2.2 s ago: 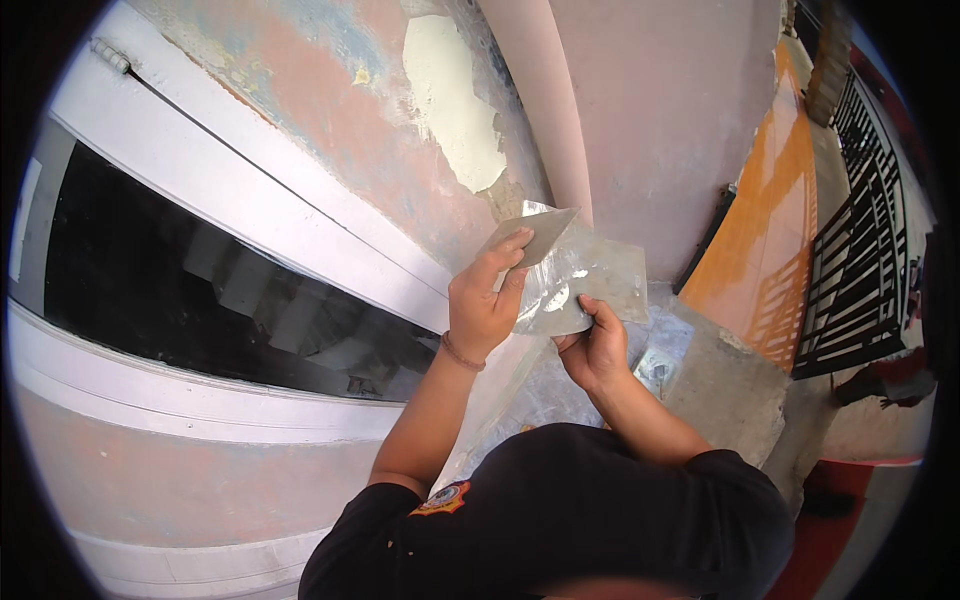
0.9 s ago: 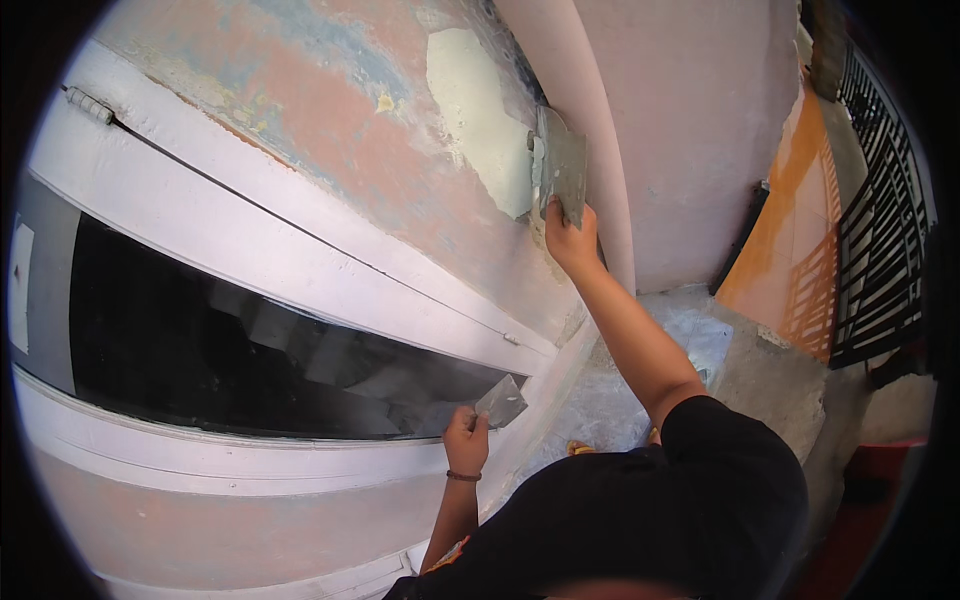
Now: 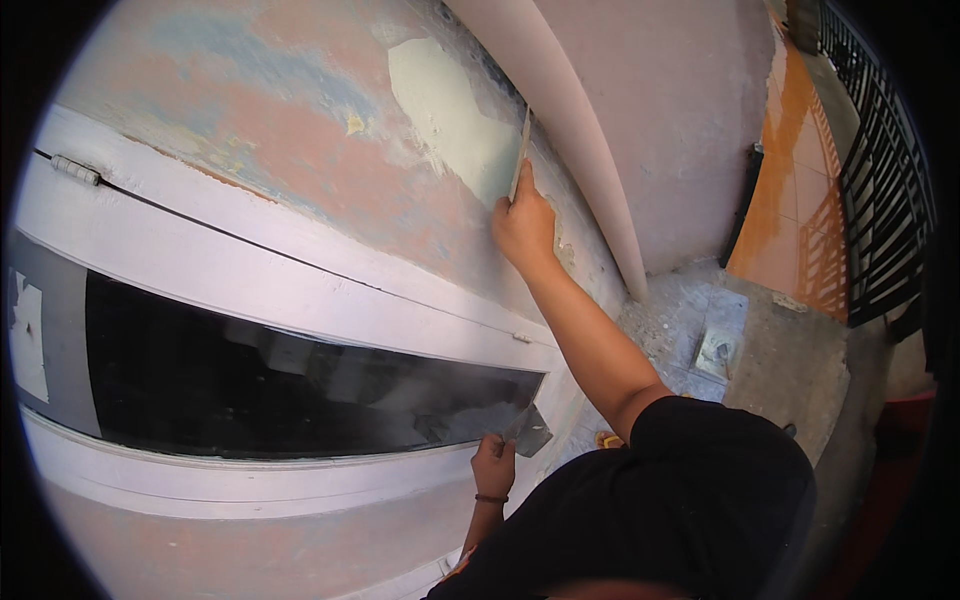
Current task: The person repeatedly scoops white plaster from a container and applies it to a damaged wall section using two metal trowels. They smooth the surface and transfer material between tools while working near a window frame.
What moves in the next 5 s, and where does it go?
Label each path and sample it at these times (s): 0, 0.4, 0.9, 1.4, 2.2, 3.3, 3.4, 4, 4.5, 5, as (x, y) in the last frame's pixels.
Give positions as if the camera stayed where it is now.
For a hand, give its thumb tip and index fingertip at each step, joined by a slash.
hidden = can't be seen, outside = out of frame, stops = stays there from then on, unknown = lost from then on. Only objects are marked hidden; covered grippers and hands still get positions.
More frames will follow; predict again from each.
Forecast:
large metal plastering blade: (521, 154) (380, 84) (701, 249) (768, 328) (713, 368) (664, 365) (670, 365) (674, 370) (672, 371) (675, 359)
small metal plastering blade: (526, 430) (536, 427) (537, 381) (579, 381) (648, 361) (641, 379) (646, 379) (649, 386) (647, 386) (651, 379)
left hand: (512, 440)/(504, 444) (516, 438)/(504, 438) (531, 397)/(523, 399) (553, 365)/(552, 361) (638, 349)/(630, 343) (640, 365)/(638, 368) (643, 366)/(642, 369) (645, 370)/(645, 374) (643, 372)/(642, 374) (644, 366)/(645, 367)
right hand: (507, 204)/(525, 162) (379, 151)/(406, 87) (698, 278)/(698, 261) (783, 338)/(776, 334) (732, 358)/(731, 350) (728, 366)/(733, 360) (724, 373)/(729, 368) (726, 361)/(726, 357) (714, 354)/(711, 348) (716, 361)/(716, 349)

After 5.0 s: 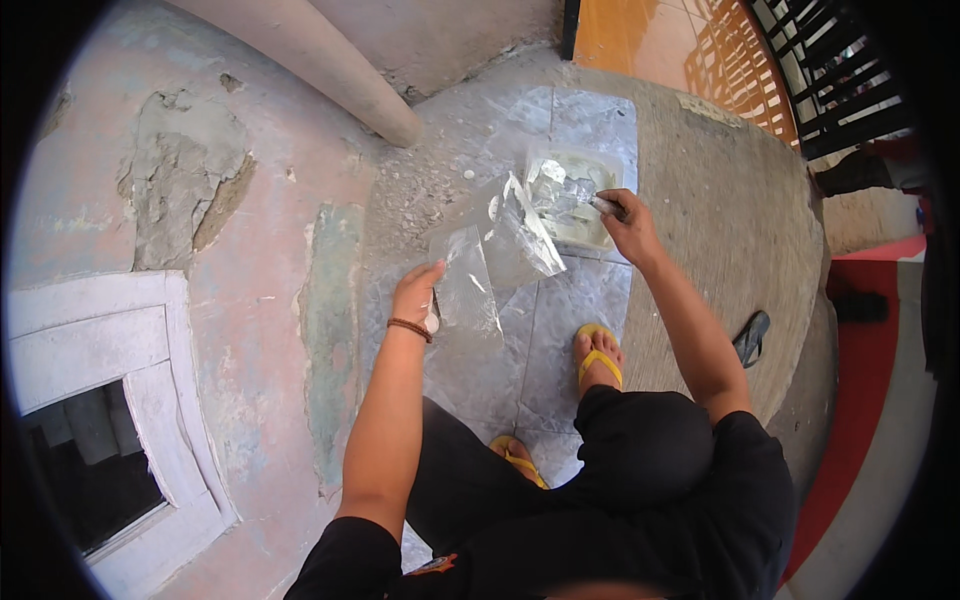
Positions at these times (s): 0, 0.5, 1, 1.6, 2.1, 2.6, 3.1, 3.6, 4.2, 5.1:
large metal plastering blade: (510, 232) (530, 206) (455, 194) (441, 205) (419, 203) (497, 223) (484, 208) (486, 183) (369, 159) hidden
small metal plastering blade: (466, 285) (481, 277) (431, 273) (417, 283) (405, 281) (445, 285) (441, 284) (464, 271) (348, 397) hidden
putty knife with handle: (591, 201) (605, 220) (581, 223) (538, 223) (523, 217) (553, 187) (561, 204) (549, 208) stops
square plastic plaster container: (573, 199) (573, 199) (573, 199) (541, 200) (532, 204) stops
left hand: (441, 263)/(446, 264) (451, 248)/(457, 248) (392, 254)/(399, 249) (377, 267)/(384, 260) (367, 268)/(375, 261) (419, 262)/(425, 264) (410, 258)/(422, 257) (431, 254)/(441, 252) (259, 324)/(301, 303) unknown
right hand: (605, 218)/(599, 195) (635, 234)/(631, 220) (609, 228)/(605, 222) (554, 230)/(551, 227) (536, 229)/(528, 215) (574, 206)/(565, 184) (594, 216)/(582, 203) (497, 240)/(491, 231) (484, 165)/(453, 174) unknown

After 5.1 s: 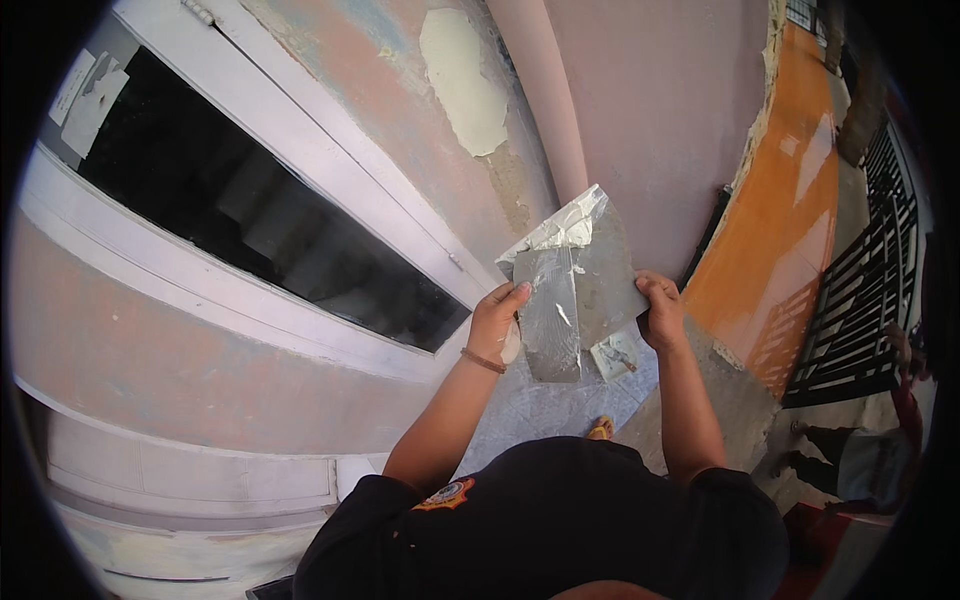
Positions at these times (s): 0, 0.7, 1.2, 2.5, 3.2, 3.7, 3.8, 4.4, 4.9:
large metal plastering blade: (590, 262) (589, 257) (581, 243) (519, 154) (492, 82) (502, 98) (504, 102) (515, 121) (483, 64)
small metal plastering blade: (547, 313) (548, 315) (557, 317) (415, 310) (464, 292) (471, 284) (469, 287) (453, 321) (456, 306)
left hand: (525, 287)/(532, 284) (520, 294)/(530, 292) (529, 301)/(536, 300) (394, 297)/(398, 297) (449, 275)/(457, 275) (455, 266)/(462, 265) (451, 268)/(460, 270) (434, 303)/(438, 302) (437, 289)/(441, 292)
right hand: (639, 280)/(622, 278) (607, 308)/(596, 297) (609, 284)/(598, 269) (505, 164)/(514, 152) (483, 80)/(488, 88) outside outside (504, 130)/(505, 124) (477, 59)/(483, 63)

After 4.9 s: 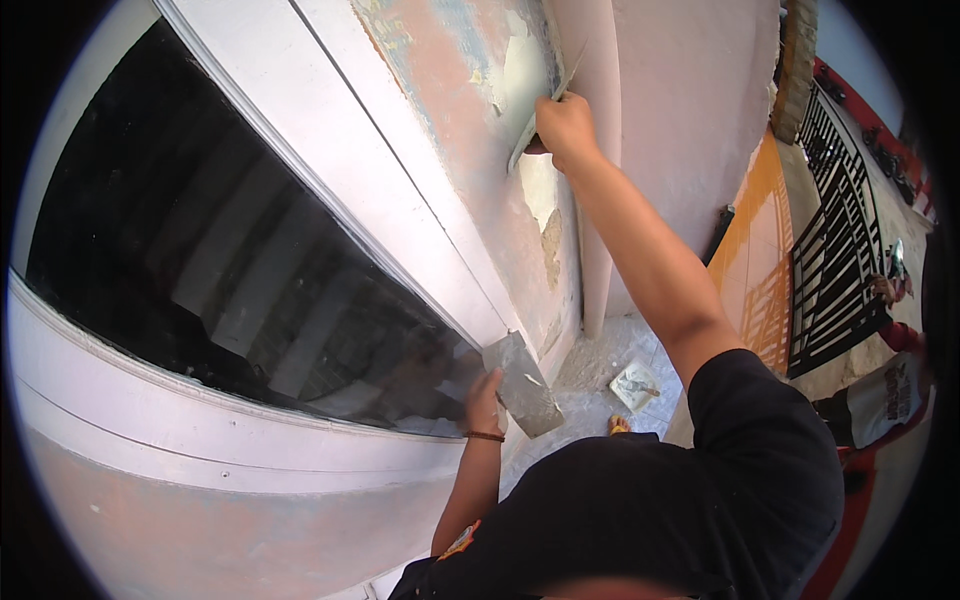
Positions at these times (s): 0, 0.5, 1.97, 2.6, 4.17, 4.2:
large metal plastering blade: (543, 108) (422, 14) (633, 281) (709, 246) (616, 275) (616, 274)
small metal plastering blade: (522, 384) (534, 364) (571, 223) (581, 249) (538, 385) (538, 388)
left hand: (497, 371)/(500, 372) (505, 348)/(512, 345) (561, 232)/(577, 233) (550, 236)/(544, 221) (525, 374)/(521, 370) (525, 378)/(521, 374)
right hand: (541, 102)/(537, 107) outside (669, 269)/(650, 267) (723, 269)/(717, 254) (618, 291)/(609, 288) (617, 290)/(607, 287)

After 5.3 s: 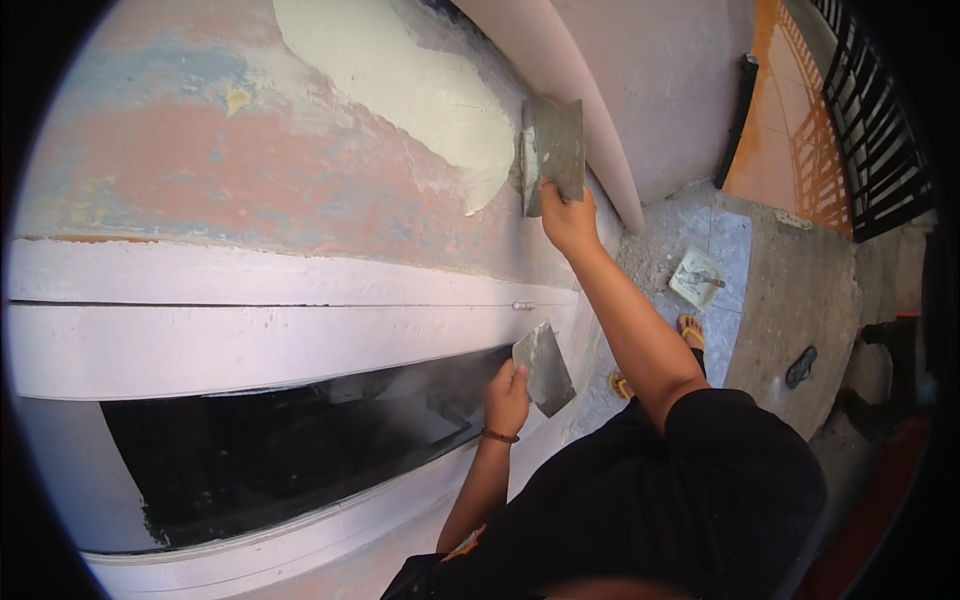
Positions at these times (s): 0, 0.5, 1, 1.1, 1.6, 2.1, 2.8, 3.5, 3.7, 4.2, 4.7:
large metal plastering blade: (554, 151) (436, 170) (488, 143) (524, 131) (405, 104) (383, 162) (508, 92) outside outside (651, 237) (690, 364)
small metal plastering blade: (543, 369) (546, 366) (548, 357) (549, 353) (543, 354) (548, 365) (555, 355) (565, 307) (577, 294) (626, 309) (626, 250)
left hand: (523, 367)/(527, 364) (522, 358)/(526, 355) (524, 350)/(526, 346) (525, 351)/(527, 347) (516, 349)/(523, 347) (521, 353)/(527, 347) (530, 350)/(534, 347) (525, 303)/(533, 291) (521, 275)/(537, 265) (586, 279)/(610, 270) (616, 276)/(651, 261)
right hand: (548, 182)/(543, 180) (470, 236)/(457, 156) (485, 205)/(487, 146) (514, 170)/(527, 134) (451, 153)/(430, 89) (435, 206)/(410, 142) (502, 125)/(500, 110) outside (592, 71)/(600, 19) (666, 291)/(651, 258) (729, 335)/(713, 341)

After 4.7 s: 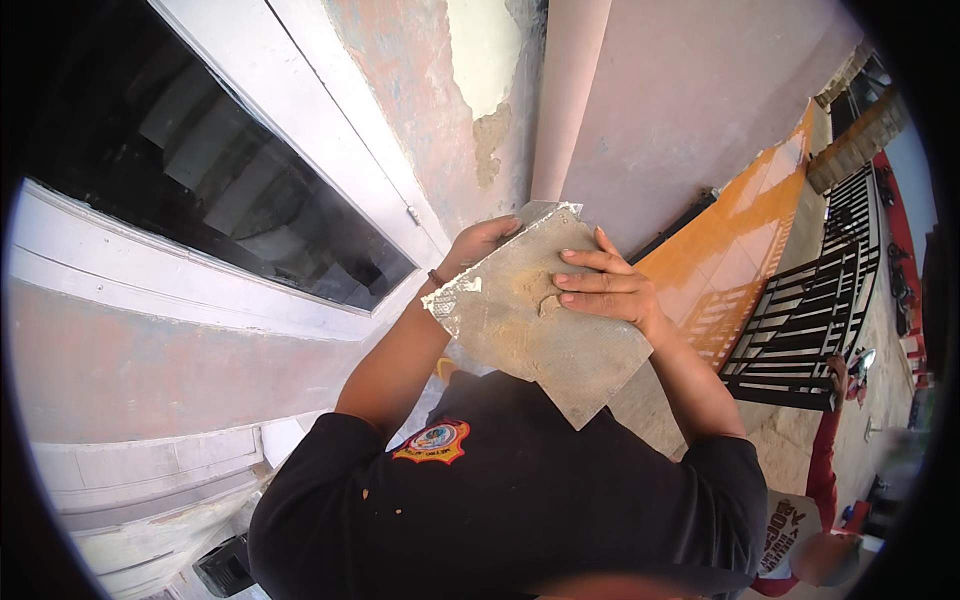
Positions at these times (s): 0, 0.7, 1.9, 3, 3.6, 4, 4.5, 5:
large metal plastering blade: (537, 312) (690, 260) (593, 217) (525, 173) (503, 101) (521, 162) (632, 290) (620, 283)
small metal plastering blade: (537, 213) (533, 227) (531, 231) (393, 294) (391, 297) (407, 288) (502, 313) (503, 237)
left hand: (519, 224)/(549, 233) (519, 180)/(538, 180) (519, 244)/(526, 223) (381, 284)/(382, 284) (378, 281)/(382, 280) (393, 263)/(401, 260) (486, 274)/(496, 277) (477, 204)/(492, 200)
right hand: (578, 310)/(565, 304) (709, 266)/(710, 253) (597, 248)/(586, 232) (505, 183)/(511, 179) (470, 128)/(508, 111) (479, 195)/(513, 164) (608, 322)/(612, 310) (637, 301)/(631, 280)

